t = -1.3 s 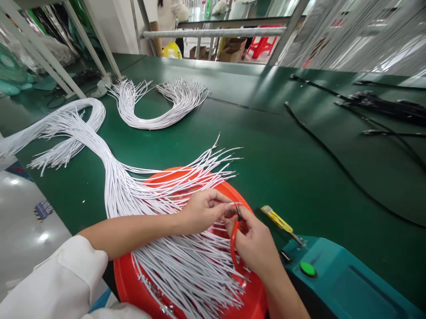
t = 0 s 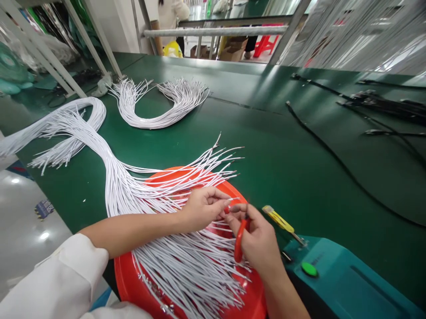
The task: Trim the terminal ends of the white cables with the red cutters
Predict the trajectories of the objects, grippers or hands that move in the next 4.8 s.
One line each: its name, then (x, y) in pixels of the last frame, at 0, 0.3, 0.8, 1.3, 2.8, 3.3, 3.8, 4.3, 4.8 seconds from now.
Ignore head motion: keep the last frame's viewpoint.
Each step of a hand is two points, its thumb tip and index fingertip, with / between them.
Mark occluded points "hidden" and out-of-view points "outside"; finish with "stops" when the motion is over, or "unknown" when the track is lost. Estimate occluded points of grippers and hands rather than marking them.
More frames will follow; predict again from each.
red-handled cutters: (244, 227) (259, 226) (257, 224) (255, 225) (263, 222) (250, 223) (254, 218) (262, 218) (269, 218)
white cable: (228, 201) (230, 209) (230, 206) (233, 210) (233, 210) (231, 208) (225, 198) (186, 164) hidden
left hand: (233, 203)/(228, 202) (229, 211)/(230, 213) (230, 209)/(229, 209) (233, 213)/(230, 213) (229, 210)/(231, 213) (229, 209)/(228, 212) (229, 199)/(229, 200) (188, 149)/(184, 140) (228, 227)/(222, 219)
right hand: (226, 214)/(230, 212) (242, 209)/(250, 210) (239, 208)/(249, 208) (240, 211)/(250, 214) (246, 204)/(249, 205) (236, 209)/(242, 209) (239, 206)/(247, 206) (247, 205)/(255, 199) (253, 203)/(260, 200)

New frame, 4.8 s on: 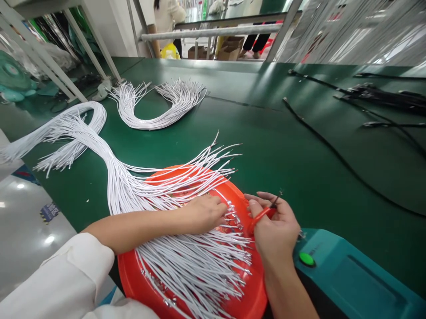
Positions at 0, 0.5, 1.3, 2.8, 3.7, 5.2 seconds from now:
red-handled cutters: (266, 212) (267, 213) (274, 221) (253, 219) (234, 222) (242, 222)
left hand: (227, 222)/(222, 215) (229, 205)/(230, 201) (229, 203)/(229, 209) (231, 207)/(230, 213) (237, 204)/(232, 204) (230, 208)/(228, 212)
right hand: (250, 198)/(257, 195) (250, 198)/(258, 196) (251, 201)/(261, 201) (237, 204)/(244, 205) (223, 212)/(225, 214) (234, 207)/(237, 206)

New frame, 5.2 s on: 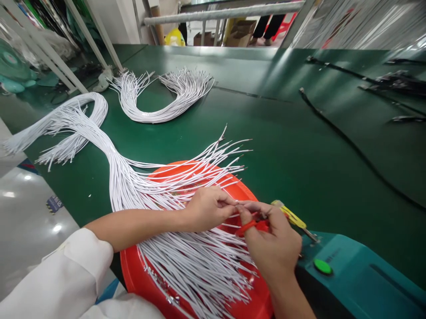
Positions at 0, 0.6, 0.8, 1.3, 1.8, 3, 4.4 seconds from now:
red-handled cutters: (252, 223) (261, 223) (260, 222) (264, 219) (257, 219) (279, 214) (270, 219)
white cable: (236, 205) (238, 205) (239, 205) (239, 208) (236, 203) (221, 163) hidden
left hand: (238, 208)/(236, 212) (241, 209)/(237, 209) (240, 210)/(239, 211) (244, 213)/(240, 214) (236, 204)/(235, 207) (220, 175)/(221, 165) (234, 205)/(238, 206)
right hand: (243, 208)/(246, 206) (246, 206)/(253, 207) (246, 208)/(251, 208) (247, 203)/(253, 202) (240, 205)/(249, 202) (262, 197)/(272, 198) (250, 202)/(259, 202)

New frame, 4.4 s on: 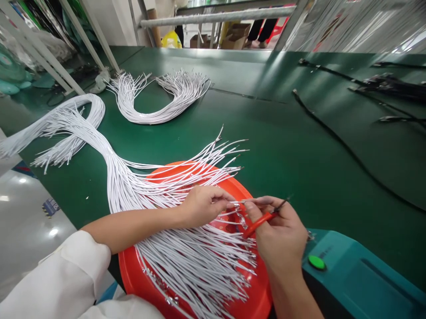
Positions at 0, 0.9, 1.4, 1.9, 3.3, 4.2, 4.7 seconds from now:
red-handled cutters: (266, 217) (261, 216) (239, 219) (239, 222) (244, 223) (250, 229) (268, 221)
white cable: (234, 202) (233, 200) (233, 198) (232, 201) (232, 208) (233, 217) (237, 207)
left hand: (231, 204)/(235, 205) (229, 201)/(234, 204) (227, 200)/(235, 202) (227, 202)/(234, 209) (219, 214)/(229, 216) (225, 221)/(229, 227) (233, 206)/(235, 212)
right hand: (246, 201)/(255, 201) (243, 202)/(251, 202) (227, 212)/(230, 217) (228, 215)/(227, 215) (242, 222)/(241, 224) (240, 229)/(241, 230) (242, 213)/(251, 207)

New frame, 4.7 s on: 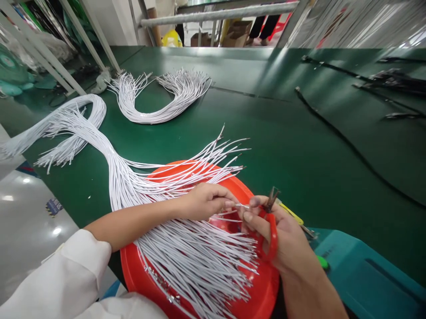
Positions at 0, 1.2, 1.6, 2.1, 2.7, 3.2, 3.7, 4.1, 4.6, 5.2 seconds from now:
red-handled cutters: (270, 220) (268, 216) (274, 213) (292, 216) (283, 214) (270, 218) (268, 215) (258, 220) (265, 217) (263, 215)
white cable: (238, 206) (230, 195) (199, 152) hidden hidden hidden hidden hidden hidden hidden
white cable: hidden hidden hidden (226, 179) (240, 197) (239, 203) (240, 201) (235, 205) stops
left hand: (234, 205)/(236, 211) (232, 196)/(232, 197) (202, 150)/(202, 148) (222, 182)/(224, 175) (237, 201)/(237, 196) (234, 203)/(240, 207) (236, 202)/(239, 205) (233, 207)/(235, 214) (237, 208)/(238, 210) (238, 207)/(237, 209)
right hand: (243, 212)/(253, 206) (249, 199)/(262, 204) (257, 197)/(269, 198) (273, 196)/(284, 201) (264, 195)/(276, 200) (250, 200)/(260, 203) (251, 198)/(258, 200) (242, 202)/(251, 202) (248, 199)/(256, 202) (248, 200)/(255, 203)

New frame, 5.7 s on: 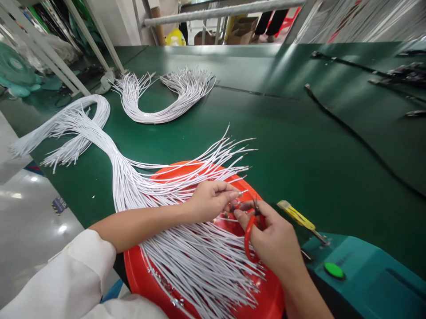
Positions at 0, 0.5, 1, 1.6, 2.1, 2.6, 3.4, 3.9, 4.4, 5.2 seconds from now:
red-handled cutters: (252, 222) (246, 223) (248, 225) (263, 223) (253, 218) (272, 227) (282, 218) (268, 222) (267, 212) (294, 222)
white cable: (238, 194) (242, 201) (241, 199) (241, 204) (239, 205) (248, 215) (243, 195) (244, 202) (212, 161) hidden
left hand: (239, 195)/(239, 199) (244, 204)/(242, 205) (239, 201)/(242, 205) (237, 204)/(236, 215) (233, 213)/(236, 214) (237, 220)/(243, 225) (241, 197)/(237, 198) (240, 201)/(238, 203) (216, 159)/(215, 161) (240, 225)/(236, 222)
right hand: (236, 211)/(242, 213) (234, 213)/(241, 221) (233, 216)/(237, 220) (252, 208)/(253, 203) (248, 215)/(247, 209) (243, 223)/(256, 217) (251, 205)/(268, 200) (248, 204)/(260, 206) (255, 200)/(263, 197) (277, 199)/(289, 199)

